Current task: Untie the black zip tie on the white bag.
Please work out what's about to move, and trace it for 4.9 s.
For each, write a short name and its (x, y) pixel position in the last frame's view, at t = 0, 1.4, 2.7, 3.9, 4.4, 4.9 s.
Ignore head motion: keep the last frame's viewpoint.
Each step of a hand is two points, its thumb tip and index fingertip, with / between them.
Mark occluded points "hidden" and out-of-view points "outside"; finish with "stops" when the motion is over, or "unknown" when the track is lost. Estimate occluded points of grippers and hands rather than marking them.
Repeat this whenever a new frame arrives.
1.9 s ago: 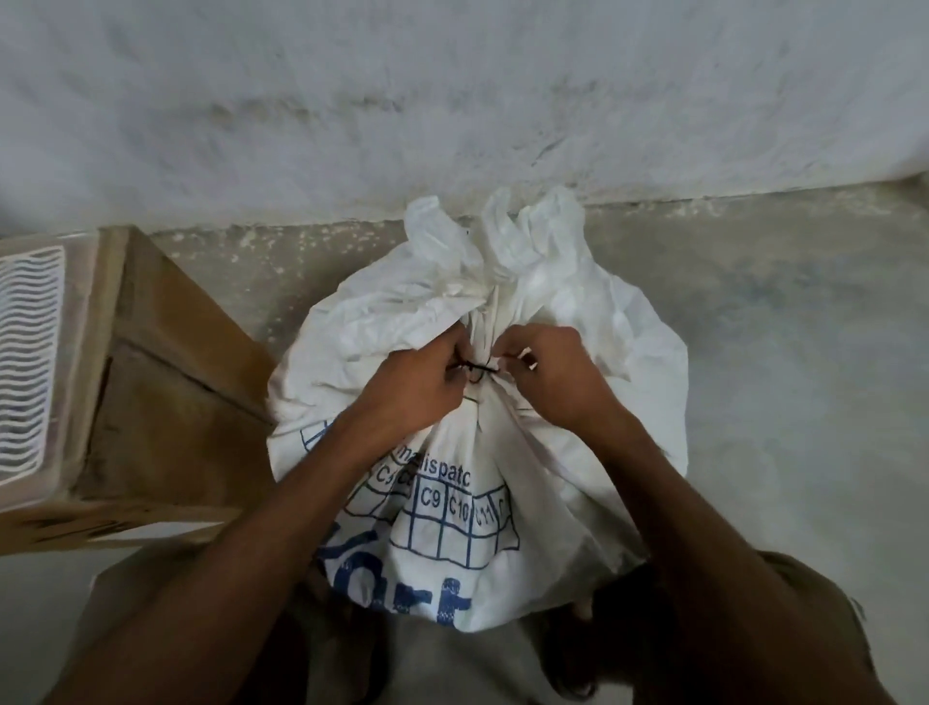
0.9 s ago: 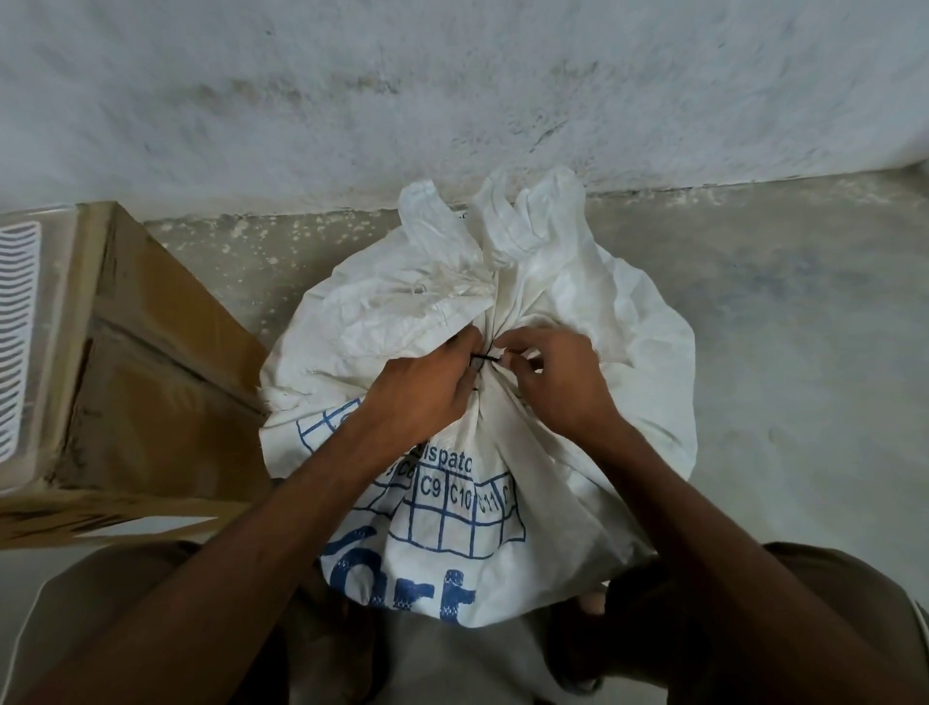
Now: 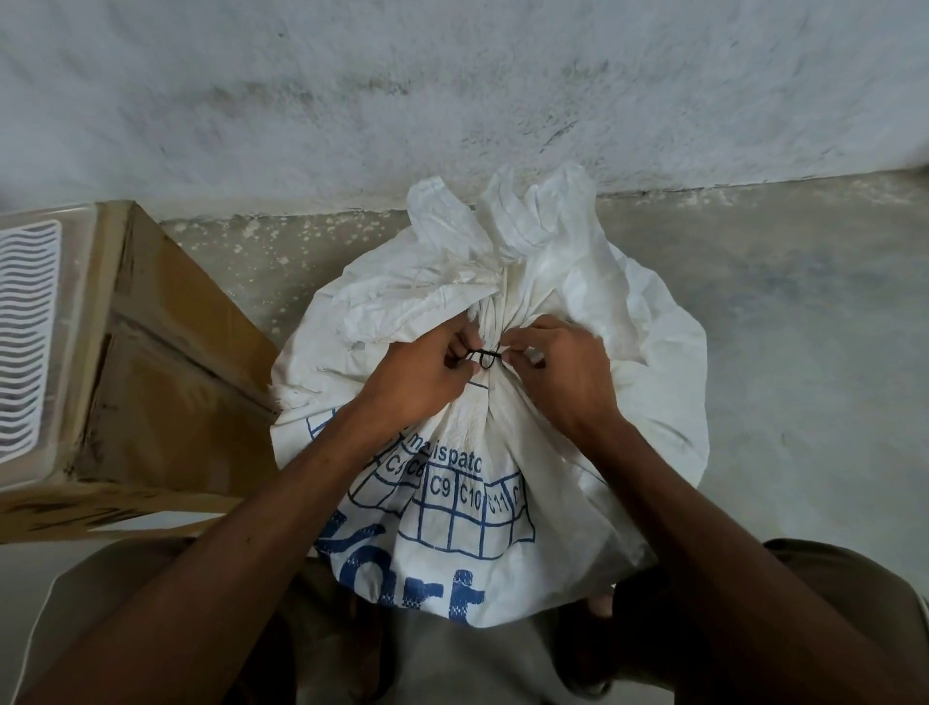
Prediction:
black zip tie: (485, 355) (490, 360) (490, 354) (485, 344) (477, 347) (466, 340)
left hand: (472, 365)/(474, 347) (480, 367)/(486, 348) (465, 352)/(468, 344) (474, 348)/(474, 340) (466, 327)/(468, 344) (445, 337)/(453, 341)
right hand: (510, 353)/(502, 340) (507, 349)/(504, 339) (513, 351)/(508, 352) (507, 327)/(500, 333) (493, 352)/(494, 340) (490, 347)/(487, 342)

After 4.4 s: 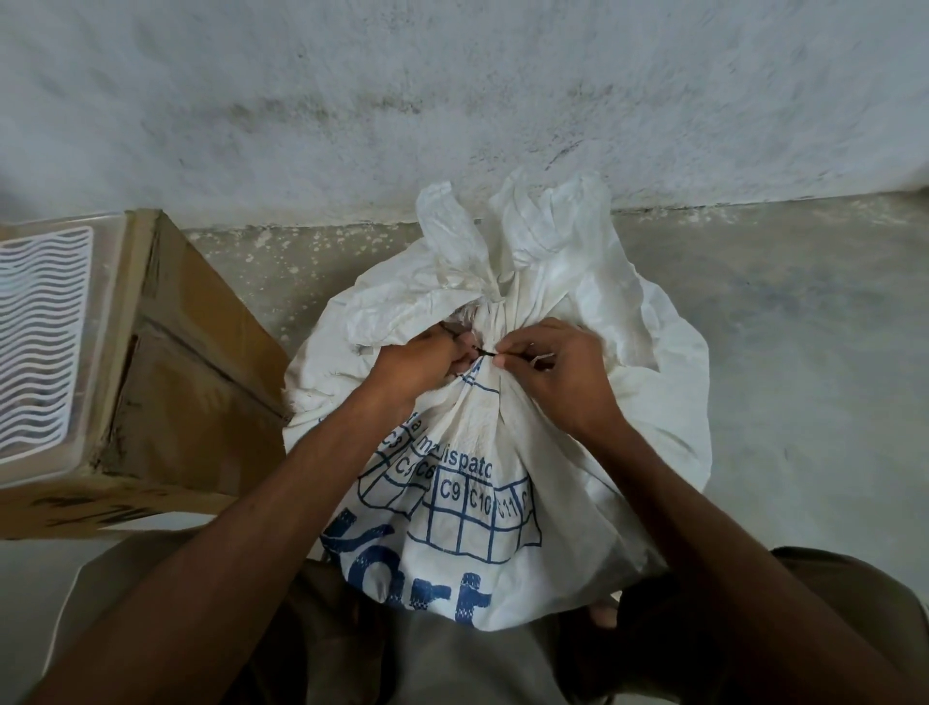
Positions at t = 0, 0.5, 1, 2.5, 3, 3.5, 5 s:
black zip tie: (486, 353) (476, 347) (482, 348) (488, 355) (486, 355) (492, 346) (502, 333)
left hand: (476, 335)/(478, 351) (455, 345)/(463, 348) (458, 335)/(470, 339) (477, 339)/(467, 354) (465, 362)/(477, 356) (470, 356)/(476, 352) (481, 333)/(479, 338)
right hand: (502, 359)/(503, 348) (498, 354)/(496, 349) (501, 359)/(504, 355) (503, 361)/(502, 357) (505, 363)/(503, 361) (511, 355)/(506, 355) (513, 340)/(512, 345)

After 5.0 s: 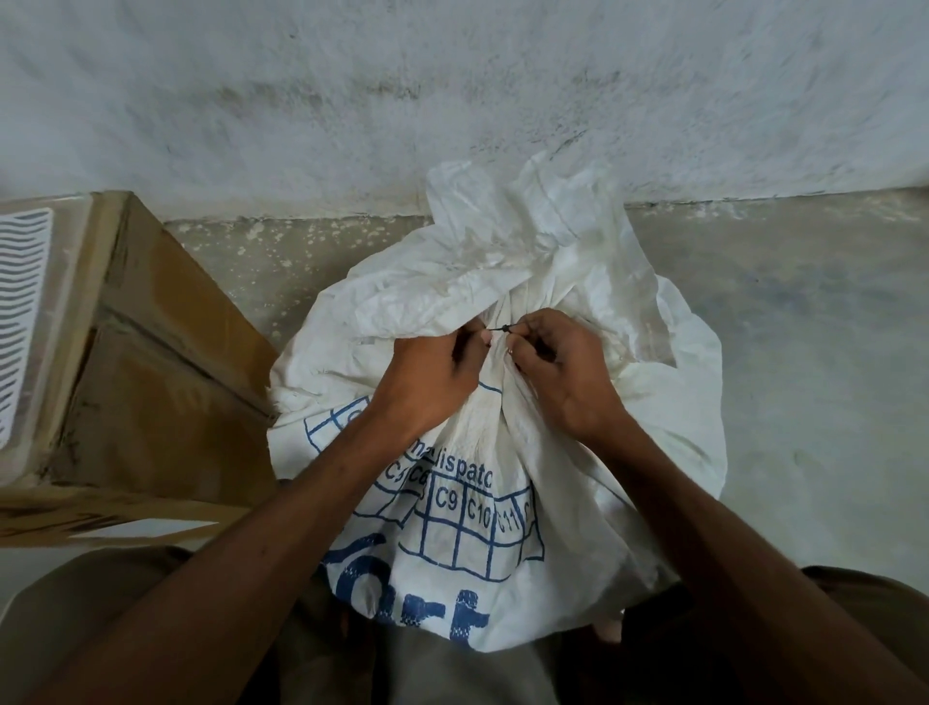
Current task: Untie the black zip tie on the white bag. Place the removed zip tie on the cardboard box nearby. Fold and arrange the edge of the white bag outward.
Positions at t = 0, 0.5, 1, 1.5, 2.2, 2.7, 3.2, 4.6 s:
black zip tie: (501, 329) (503, 325) (486, 307) (541, 392) (122, 437) outside outside outside
left hand: (478, 328)/(476, 334) (489, 323)/(475, 328) (482, 325)/(469, 326) (459, 445)/(466, 383) outside outside outside (487, 371)/(469, 354)
right hand: (513, 336)/(512, 341) (513, 338)/(515, 345) (518, 332)/(522, 336) (563, 402)/(575, 407) unknown

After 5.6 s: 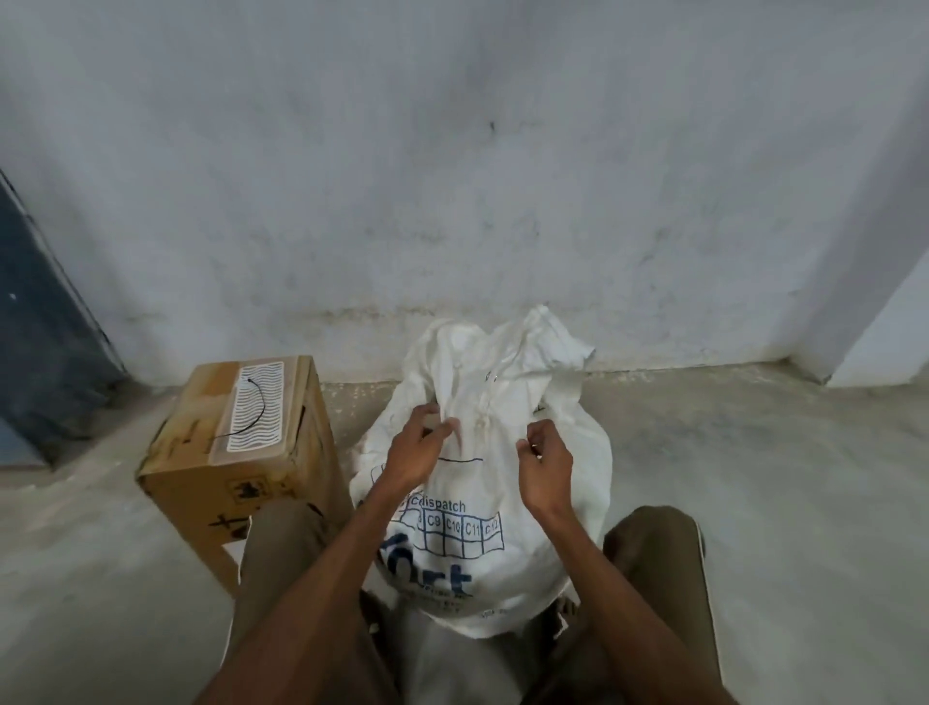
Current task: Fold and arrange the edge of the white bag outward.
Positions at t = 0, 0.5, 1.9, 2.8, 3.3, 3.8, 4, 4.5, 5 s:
white woven sack with blue print: (482, 483) (480, 496) (486, 497) (494, 501) (503, 471) (515, 450) (514, 445) (510, 448) (502, 428)
left hand: (455, 417)/(443, 412) (504, 396)/(507, 353) (511, 356)/(534, 342) (543, 354)/(513, 352) (555, 357)/(596, 291) (571, 313)/(576, 310) (564, 309)/(564, 287) (545, 302)/(545, 281) (505, 295)/(485, 294)
right hand: (525, 445)/(527, 444) (503, 456)/(520, 472) (551, 371)/(539, 391) (611, 371)/(628, 385) (627, 334)/(609, 328) (589, 310)/(630, 283) (604, 286)/(616, 276) (567, 299)/(594, 270) (581, 297)/(588, 250)

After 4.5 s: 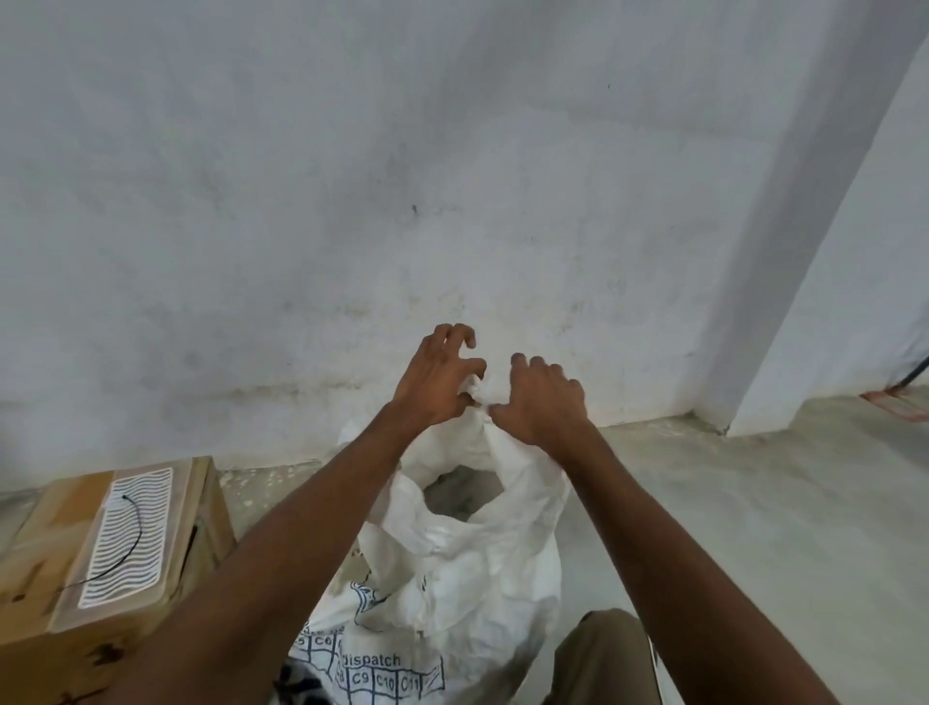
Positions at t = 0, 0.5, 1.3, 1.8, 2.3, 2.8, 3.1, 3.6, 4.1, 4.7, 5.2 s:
white woven sack with blue print: (443, 564) (431, 538) (416, 546) (424, 551) (421, 541) (415, 547) (418, 540) (437, 535) (437, 537) (442, 554) (445, 552)
left hand: (472, 401)/(471, 380) (431, 395)/(409, 396) (412, 397)/(396, 386) (360, 436)/(367, 404) (391, 365)/(375, 363) (390, 376)/(382, 364) (352, 365)/(355, 377) (392, 388)/(380, 397) (384, 378)/(377, 394) (413, 409)/(401, 407) (400, 399)/(391, 410)
right hand: (494, 404)/(518, 371) (508, 398)/(512, 349) (433, 375)/(430, 370) (496, 358)/(498, 359) (470, 394)/(469, 332) (434, 394)/(438, 383) (443, 374)/(433, 372) (454, 392)/(457, 406) (432, 381)/(431, 378) (450, 406)/(455, 407) (447, 398)/(456, 408)

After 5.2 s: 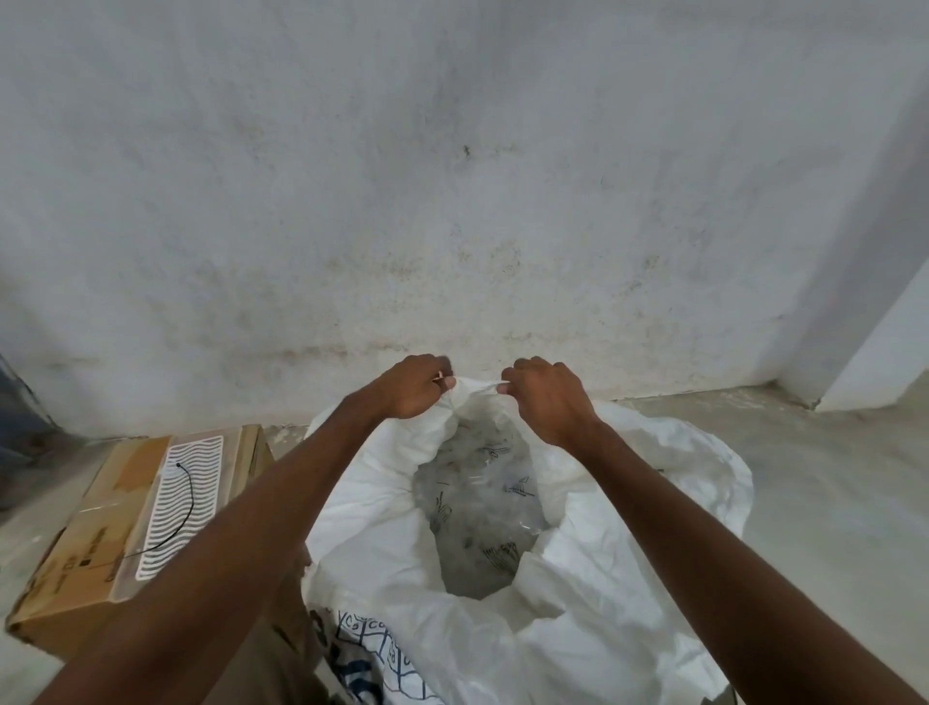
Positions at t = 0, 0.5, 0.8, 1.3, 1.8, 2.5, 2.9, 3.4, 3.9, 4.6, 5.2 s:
white woven sack with blue print: (501, 555) (509, 562) (512, 570) (510, 581) (511, 583) (520, 580) (516, 579) (512, 585) (519, 597) (513, 594) (506, 601)
left hand: (451, 378)/(441, 390) (460, 393)/(456, 410) (502, 402)/(493, 401) (494, 394)/(475, 411) (548, 410)/(535, 428) (570, 421)/(570, 414) (553, 417)/(552, 427) (568, 415)/(565, 422) (545, 404)/(540, 421) (595, 452)/(592, 443) (605, 510)/(614, 497)
right hand: (505, 380)/(516, 391) (504, 408)/(521, 390) (532, 389)/(545, 415) (559, 401)/(565, 411) (568, 407)/(571, 433) (583, 391)/(592, 429) (601, 409)/(618, 453) (585, 489)/(612, 471) (617, 490)/(635, 470) (616, 490)/(656, 479) (655, 510)/(631, 521)

